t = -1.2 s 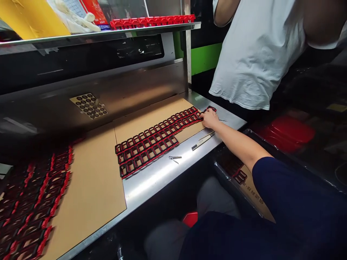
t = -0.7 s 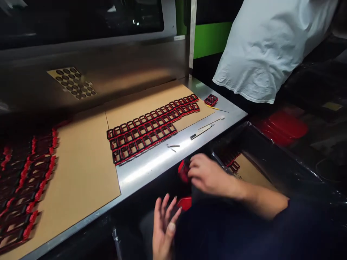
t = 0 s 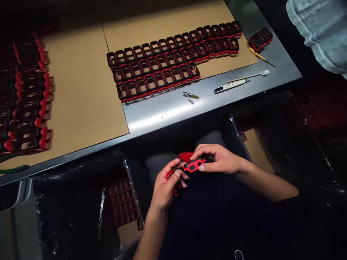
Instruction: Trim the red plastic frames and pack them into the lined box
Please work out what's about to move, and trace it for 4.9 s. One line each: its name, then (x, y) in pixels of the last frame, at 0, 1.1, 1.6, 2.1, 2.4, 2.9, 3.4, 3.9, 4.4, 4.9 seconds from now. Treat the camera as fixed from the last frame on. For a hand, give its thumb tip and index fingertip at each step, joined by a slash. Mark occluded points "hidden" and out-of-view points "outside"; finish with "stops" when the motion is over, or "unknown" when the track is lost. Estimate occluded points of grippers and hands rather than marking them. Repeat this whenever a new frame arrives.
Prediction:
red and black plastic frame: (194, 165) (187, 171) (189, 173) (190, 172) (191, 172) (191, 171) (189, 172) (190, 165) (187, 168) (188, 169)
red and black plastic frame: (173, 181) (179, 187) (181, 188) (180, 186) (180, 185) (181, 187) (181, 188) (179, 181) stops
left hand: (182, 171)/(181, 161) (194, 183)/(189, 186) (195, 184)/(191, 184) (192, 183)/(193, 182) (192, 181)/(193, 179) (193, 183)/(194, 183) (193, 182)/(193, 189) (191, 176)/(189, 165) (196, 178)/(188, 168) (193, 180)/(183, 173)
right hand: (197, 170)/(189, 163) (194, 163)/(187, 167) (191, 167)/(187, 166) (192, 170)/(190, 167) (194, 169)/(192, 166) (194, 163)/(192, 165) (192, 163)/(189, 166) (195, 170)/(194, 168) (197, 176)/(194, 177) (198, 168)/(192, 169)

